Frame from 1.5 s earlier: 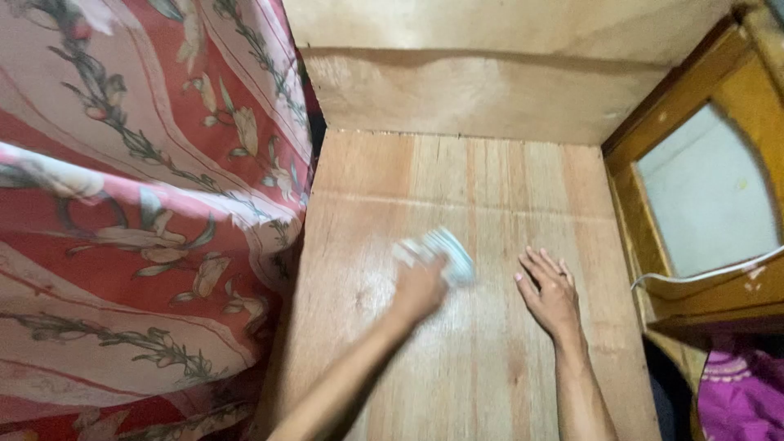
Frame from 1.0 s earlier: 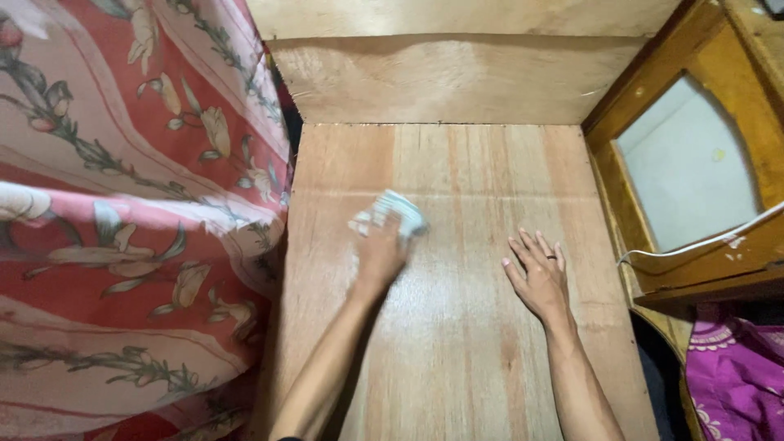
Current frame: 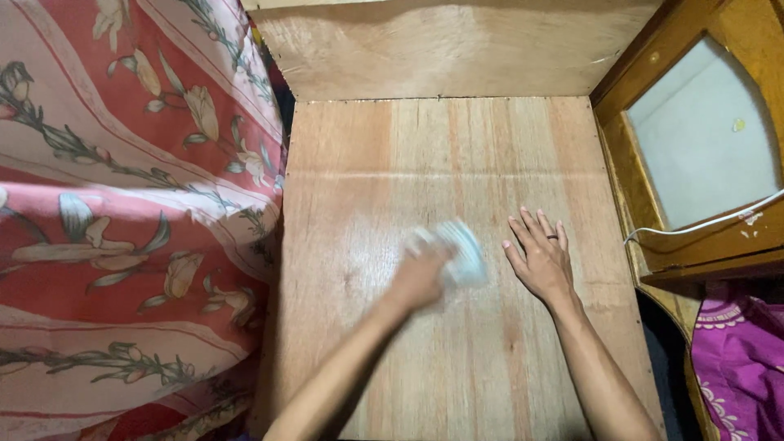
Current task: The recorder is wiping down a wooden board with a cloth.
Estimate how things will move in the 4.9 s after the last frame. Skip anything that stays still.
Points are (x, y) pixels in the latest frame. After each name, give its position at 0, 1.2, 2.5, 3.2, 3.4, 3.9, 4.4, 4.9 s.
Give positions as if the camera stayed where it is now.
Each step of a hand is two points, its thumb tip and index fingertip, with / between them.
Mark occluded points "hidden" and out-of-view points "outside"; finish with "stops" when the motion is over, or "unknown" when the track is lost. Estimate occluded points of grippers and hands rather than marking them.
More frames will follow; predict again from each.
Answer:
white and teal checkered cloth: (450, 255) (388, 196) (391, 226) (437, 260) (429, 254) (476, 304) (462, 286) (490, 306)
left hand: (460, 281)/(458, 246) (409, 212)/(393, 187) (420, 249)/(405, 220) (456, 284)/(441, 254) (445, 280)/(436, 243) (491, 335)/(485, 299) (469, 307)/(464, 273) (499, 339)/(492, 294)
right hand: (506, 243)/(513, 220) (507, 242)/(515, 218) (533, 241)/(544, 216) (504, 247)/(514, 221) (505, 247)/(516, 222) (487, 237)/(495, 205) (483, 233)/(488, 198) (478, 232)/(483, 200)

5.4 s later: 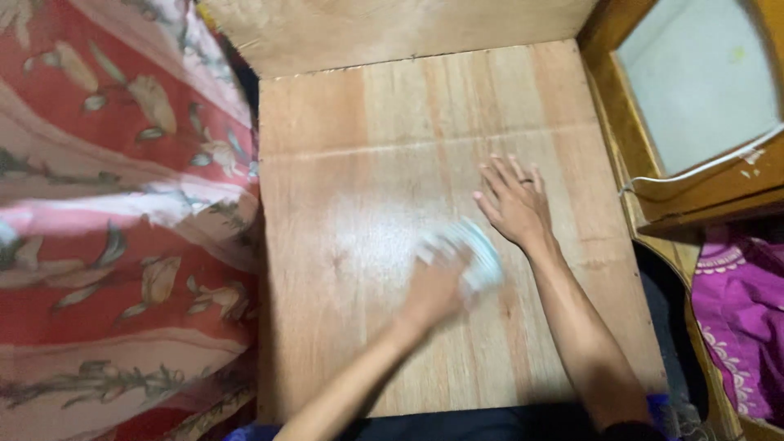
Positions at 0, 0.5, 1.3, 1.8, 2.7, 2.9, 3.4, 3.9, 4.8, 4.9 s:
white and teal checkered cloth: (464, 255) (406, 201) (452, 265) (489, 311) (384, 170) (495, 296) (471, 248) (412, 191) (483, 277) (425, 212)
left hand: (483, 289)/(471, 239) (414, 223)/(408, 196) (471, 301)/(462, 253) (494, 340)/(502, 294) (411, 192)/(399, 169) (506, 299)/(505, 258) (484, 279)/(477, 232) (422, 206)/(415, 185) (507, 309)/(486, 271) (429, 230)/(429, 204)
right hand: (475, 195)/(483, 165) (488, 193)/(517, 161) (489, 203)/(503, 168) stops

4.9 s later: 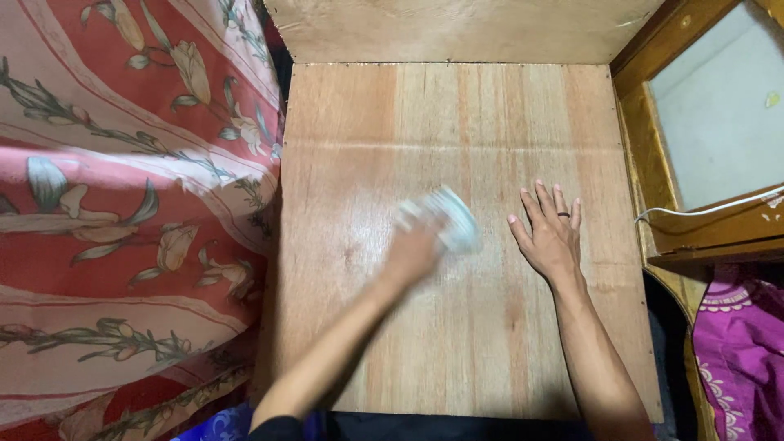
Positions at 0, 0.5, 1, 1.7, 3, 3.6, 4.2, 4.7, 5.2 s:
white and teal checkered cloth: (441, 219) (484, 292) (459, 259) (482, 292) (436, 196) (435, 206) (433, 195) (484, 292) (503, 324)
left hand: (443, 238)/(446, 212) (494, 329)/(495, 291) (474, 292)/(469, 254) (489, 320)/(495, 280) (443, 216)/(439, 189) (455, 233)/(439, 199) (444, 219)/(442, 191) (494, 325)/(499, 288) (514, 368)/(524, 330)

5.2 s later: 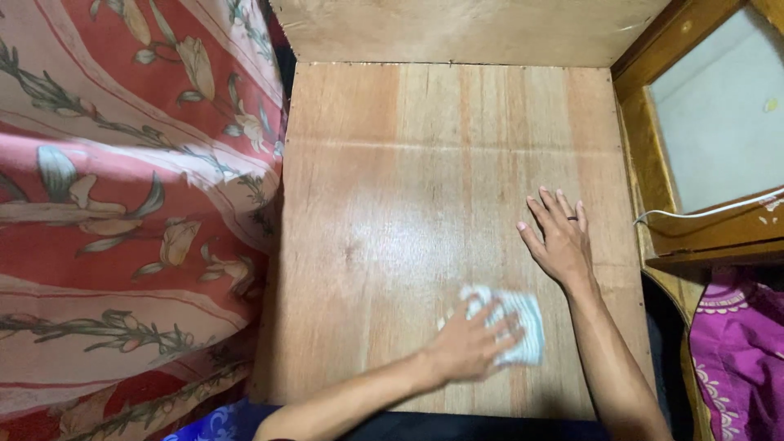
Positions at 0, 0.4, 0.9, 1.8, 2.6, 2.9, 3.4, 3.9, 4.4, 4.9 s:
white and teal checkered cloth: (502, 325) (411, 190) (446, 224) (423, 190) (478, 256) (460, 275) (491, 180) (482, 176) stops
left hand: (513, 368)/(523, 331) (430, 214)/(421, 182) (451, 247)/(452, 216) (441, 212)/(428, 178) (495, 284)/(479, 240) (412, 212)/(395, 178) (388, 209)/(379, 184) stops
right hand: (520, 225)/(531, 200) (519, 224)/(529, 197) (521, 224)/(532, 197) (521, 223)/(531, 198) (517, 236)/(524, 214) (491, 270)/(492, 245) (466, 209)/(478, 173) (456, 209)/(463, 179) (453, 220)/(459, 190) (456, 222)/(462, 189)

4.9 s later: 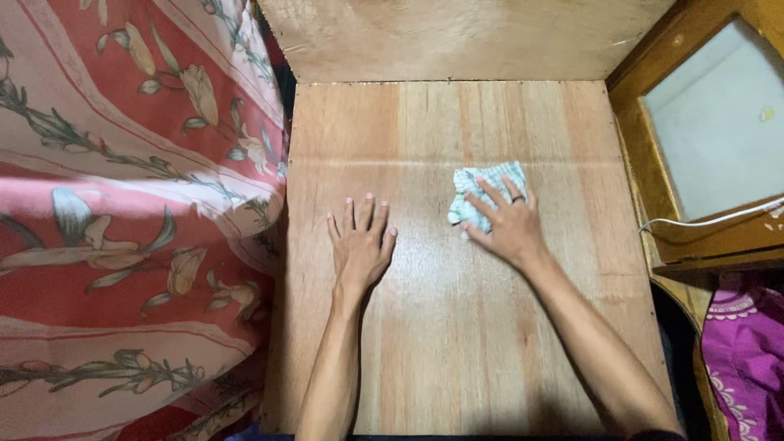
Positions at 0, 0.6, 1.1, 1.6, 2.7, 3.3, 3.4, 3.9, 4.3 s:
white and teal checkered cloth: (485, 194) (473, 212) (462, 208) (476, 219) (451, 240) (423, 288) (410, 333) (412, 327) (419, 295)
left hand: (392, 229)/(381, 203) (394, 235)/(384, 203) (394, 233)/(378, 202) (391, 231)/(368, 199) (389, 225)/(363, 195) (389, 222)/(365, 195) (388, 222)/(364, 194) (392, 227)/(373, 198) (394, 227)/(377, 197)
right hand: (461, 237)/(466, 205) (455, 248)/(462, 211) (458, 205)/(462, 206) (453, 265)/(456, 232) (441, 273)/(448, 228) (418, 316)/(413, 272) (414, 362)/(399, 330) (419, 350)/(399, 315) (425, 308)/(430, 265)

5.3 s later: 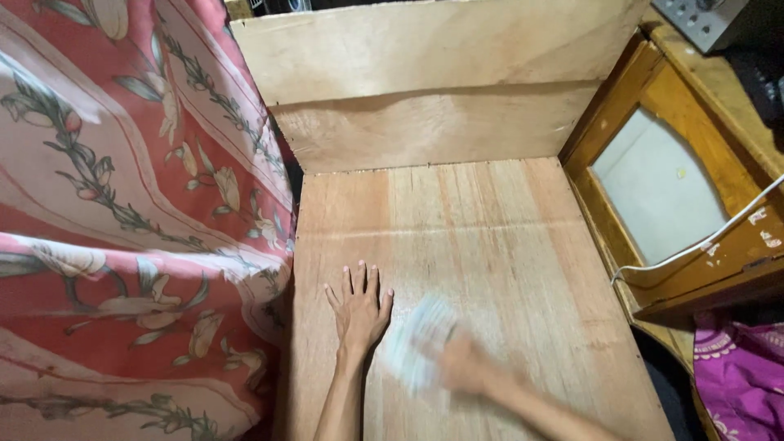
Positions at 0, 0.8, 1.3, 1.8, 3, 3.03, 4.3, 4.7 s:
white and teal checkered cloth: (419, 343) (442, 297) (442, 285) (438, 292) (470, 260) (463, 266) (417, 359) (408, 390)
right hand: (418, 383)/(409, 338) (445, 327)/(435, 297) (438, 292)/(435, 284) (430, 295)/(430, 290) (454, 289)/(459, 259) (447, 304)/(451, 271) (418, 380)/(402, 345) (428, 438)/(397, 404)

